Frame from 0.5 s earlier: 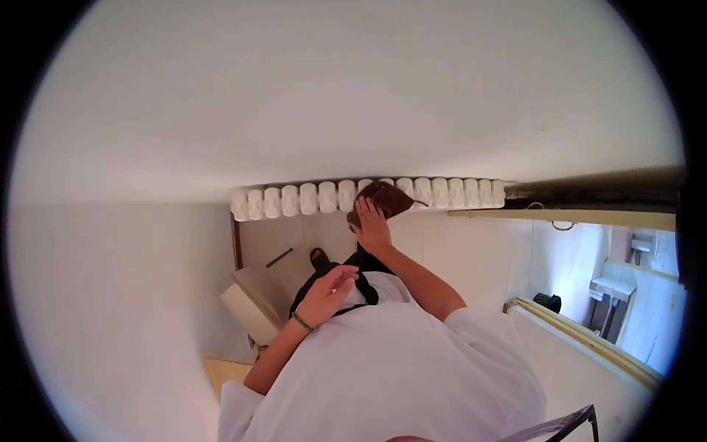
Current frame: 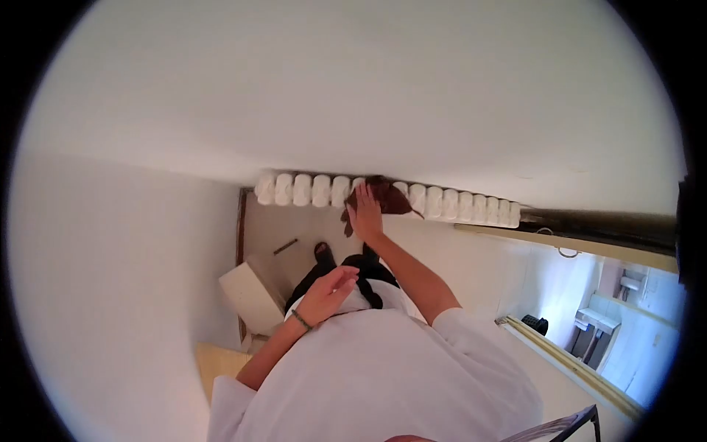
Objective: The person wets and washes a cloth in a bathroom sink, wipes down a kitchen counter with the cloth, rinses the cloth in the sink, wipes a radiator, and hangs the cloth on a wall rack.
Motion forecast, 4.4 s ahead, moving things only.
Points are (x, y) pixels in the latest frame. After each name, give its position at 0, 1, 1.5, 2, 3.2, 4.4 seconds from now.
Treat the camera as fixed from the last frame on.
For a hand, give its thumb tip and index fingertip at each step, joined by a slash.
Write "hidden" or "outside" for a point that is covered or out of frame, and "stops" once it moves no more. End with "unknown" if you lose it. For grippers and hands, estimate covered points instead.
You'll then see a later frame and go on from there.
dark reddish-brown cloth: (382, 199) (290, 188) (318, 209) (442, 304) (597, 324) (634, 327)
left hand: (352, 284)/(356, 273) (274, 274)/(279, 265) (284, 271)/(287, 261) (440, 289)/(443, 291) (604, 328)/(604, 325) (637, 316)/(638, 316)
right hand: (347, 209)/(357, 187) (295, 214)/(285, 191) (331, 228)/(336, 225) (447, 321)/(448, 311) (589, 328)/(588, 322) (630, 338)/(629, 336)

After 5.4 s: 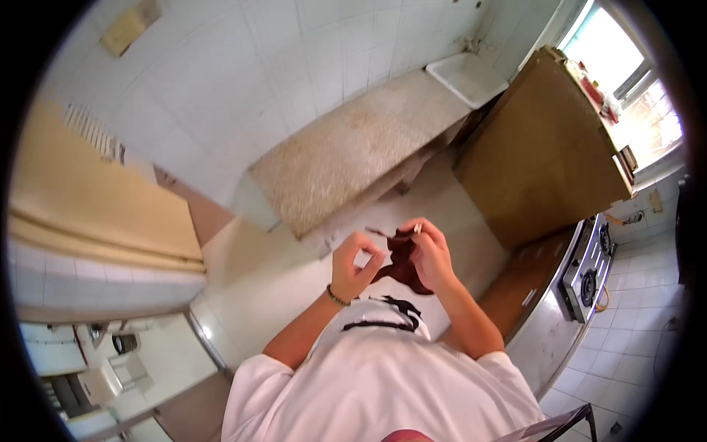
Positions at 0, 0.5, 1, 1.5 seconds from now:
dark reddish-brown cloth: (402, 261) (394, 104) (396, 9) outside
left hand: (387, 256)/(382, 244) (392, 83)/(387, 86) outside outside
right hand: (413, 235)/(403, 228) (405, 105)/(396, 97) outside/(376, 1) outside

